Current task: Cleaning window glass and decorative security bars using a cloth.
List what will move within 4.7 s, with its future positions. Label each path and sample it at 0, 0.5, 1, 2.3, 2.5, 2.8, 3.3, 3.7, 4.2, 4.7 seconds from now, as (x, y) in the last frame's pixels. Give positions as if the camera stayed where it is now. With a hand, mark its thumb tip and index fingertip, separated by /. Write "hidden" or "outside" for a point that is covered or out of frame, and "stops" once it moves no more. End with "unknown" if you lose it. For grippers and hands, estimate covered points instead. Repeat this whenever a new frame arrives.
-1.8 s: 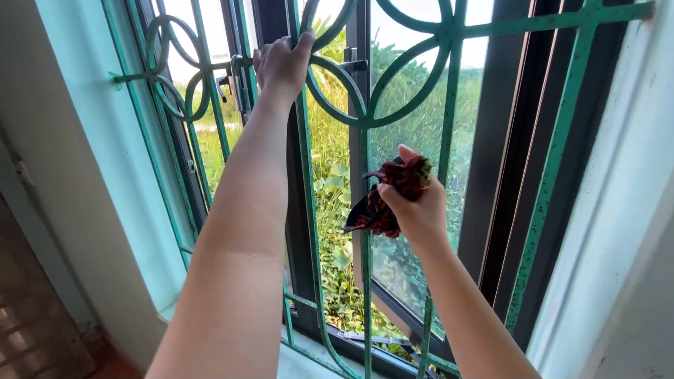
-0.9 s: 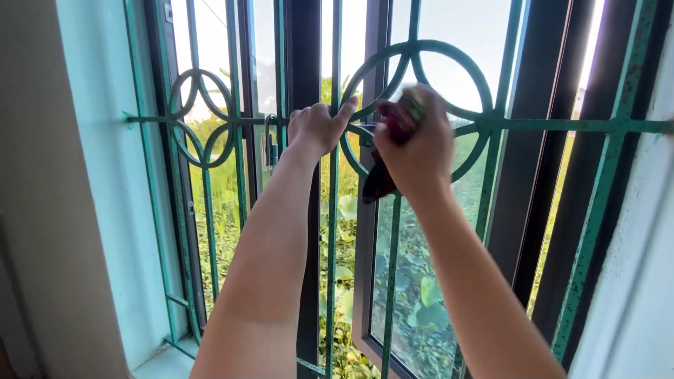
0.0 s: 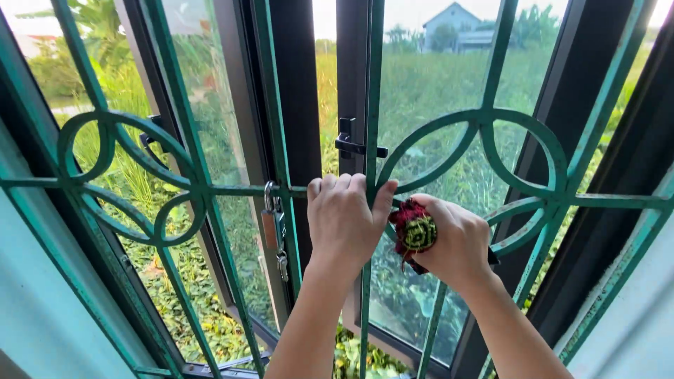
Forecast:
red and black patterned cloth: (415, 232) (409, 236) (433, 234) (422, 194) (384, 218) (500, 128) (383, 190) (528, 193) (487, 188) (517, 215)
left hand: (395, 180)/(364, 196) (385, 186)/(357, 202) (374, 183)/(348, 198) (386, 77)/(386, 83) (389, 76)/(388, 83) (386, 81)/(386, 86) (382, 75)/(387, 77) (381, 75)/(382, 78) (387, 79)/(384, 82) (396, 75)/(396, 78)
right hand: (403, 234)/(415, 198) (399, 235)/(406, 202) (422, 229)/(445, 199) (427, 203)/(436, 163) (388, 234)/(400, 183) (444, 149)/(489, 96) (391, 193)/(385, 151) (480, 189)/(561, 171) (457, 197)/(482, 165) (512, 220)/(541, 186)

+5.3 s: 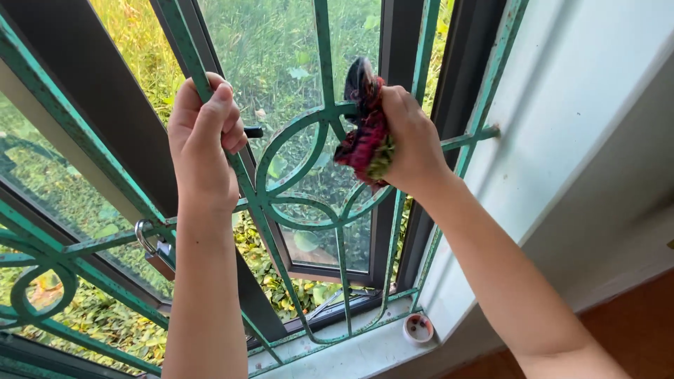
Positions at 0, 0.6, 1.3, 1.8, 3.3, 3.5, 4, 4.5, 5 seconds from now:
red and black patterned cloth: (364, 128) (364, 205) (324, 220) (341, 171) (386, 212) (361, 205) (389, 230) (366, 219) (375, 201)
left hand: (221, 90)/(221, 93) (245, 103)/(242, 104) (251, 104)/(253, 114) (246, 109)/(247, 109) (233, 108)/(235, 102) (238, 111)/(240, 106) (236, 114)/(237, 110) (232, 111)/(235, 114) (225, 114)/(226, 107)
right hand: (354, 138)/(371, 96) (339, 203)/(363, 174) (299, 233)/(310, 204) (311, 177)/(322, 158) (348, 223)/(366, 183) (323, 235)/(333, 204) (369, 230)/(387, 215) (359, 240)/(361, 200) (370, 238)/(368, 199)

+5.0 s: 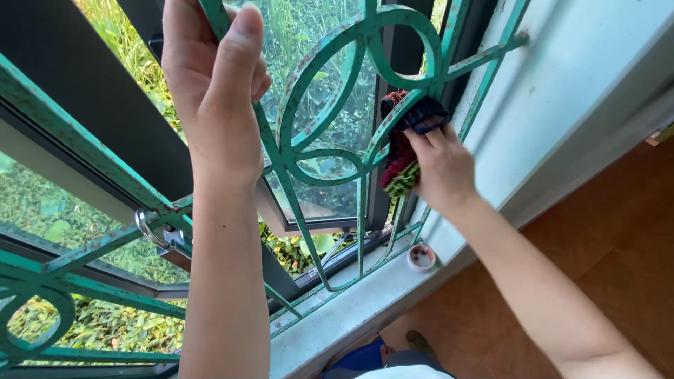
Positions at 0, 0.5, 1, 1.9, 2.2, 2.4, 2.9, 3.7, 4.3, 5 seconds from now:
red and black patterned cloth: (406, 137) (356, 230) (328, 205) (377, 205) (369, 192) (363, 199) (362, 210) (436, 138) (467, 151) outside
left hand: (247, 23)/(241, 16) (247, 18)/(246, 18) (250, 20)/(246, 19) (244, 25)/(240, 17) (245, 20)/(244, 25) (248, 25)/(245, 29) (238, 29)/(234, 17) (355, 46)/outside outside outside
right hand: (404, 180)/(400, 135) (346, 222)/(353, 185) (319, 215)/(323, 155) (368, 215)/(377, 181) (357, 205)/(367, 181) (358, 195)/(368, 175) (357, 211)/(359, 190) (409, 139)/(411, 127) (452, 132)/(455, 113) outside

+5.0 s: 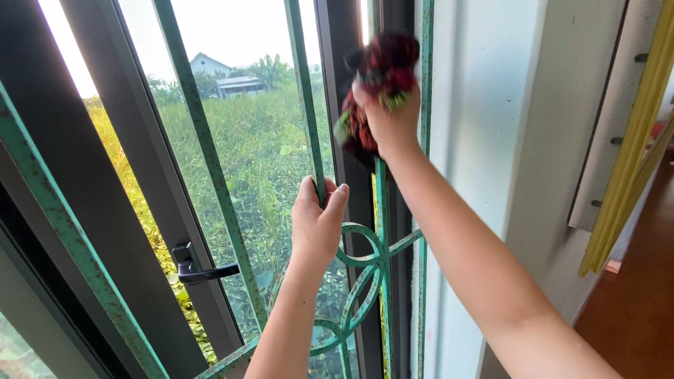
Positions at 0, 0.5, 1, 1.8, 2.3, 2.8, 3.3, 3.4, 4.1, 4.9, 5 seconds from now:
red and black patterned cloth: (377, 89) (383, 201) (333, 86) (460, 90) (416, 198) (443, 227) (413, 262) (423, 265) (436, 299) (416, 352) (421, 339)
left hand: (343, 187)/(331, 194) (339, 187)/(329, 191) (350, 199)/(315, 174) (341, 167)/(330, 150) (340, 170)/(329, 150) (339, 171)/(332, 152) (341, 175)/(330, 150) (342, 173)/(331, 151) (354, 185)/(337, 160) (408, 258)/(418, 231) (409, 256)/(418, 231)
right hand: (356, 93)/(372, 78) (366, 209)/(381, 185) (307, 112)/(306, 95) (425, 92)/(454, 81) (432, 179)/(420, 172) (454, 226)/(444, 217) (412, 261)/(412, 240) (415, 266)/(418, 245) (459, 278)/(441, 261) (431, 338)/(426, 330) (429, 315)/(426, 302)

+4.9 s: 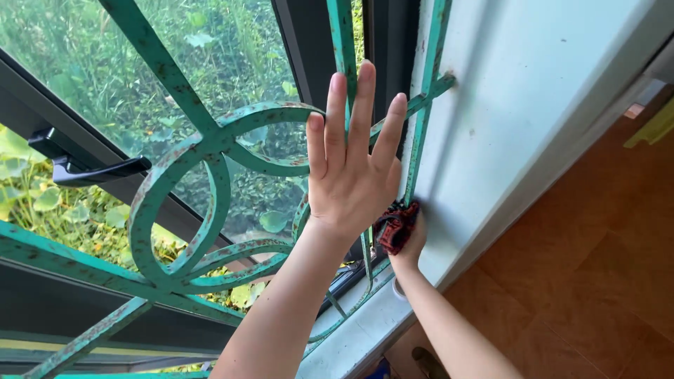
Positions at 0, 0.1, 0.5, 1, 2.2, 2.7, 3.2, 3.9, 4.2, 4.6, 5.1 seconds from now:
red and black patterned cloth: (397, 225) (401, 223) (344, 276) outside hidden hidden hidden hidden hidden hidden hidden
left hand: (377, 143)/(394, 93) (378, 141)/(394, 94) (338, 214)/(350, 189) outside unknown
right hand: (415, 210)/(409, 202) (412, 197)/(410, 178) (342, 209)/(348, 179) outside/(5, 348) outside outside outside outside outside outside unknown

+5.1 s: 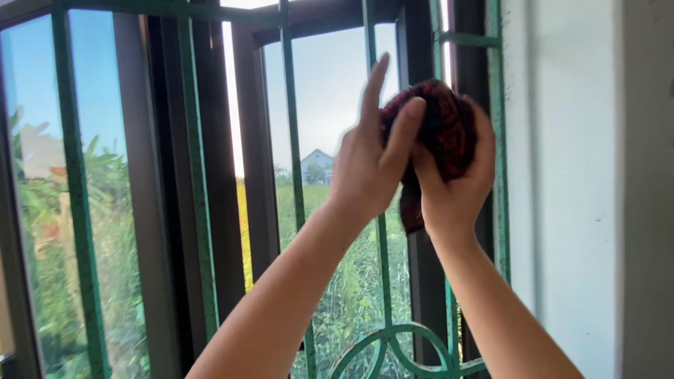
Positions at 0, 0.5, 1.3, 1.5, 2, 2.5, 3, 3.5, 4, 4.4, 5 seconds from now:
red and black patterned cloth: (434, 137) (432, 97) (415, 178) (429, 236) outside outside outside outside outside outside outside
left hand: (413, 108)/(381, 62) (392, 139)/(386, 138) (389, 131)/(400, 129) (397, 176)/(390, 157) outside outside outside outside outside outside outside
right hand: (417, 148)/(462, 106) (423, 123)/(452, 84) (402, 206)/(426, 161) (412, 259)/(435, 220) outside/(410, 375) outside outside outside outside outside outside

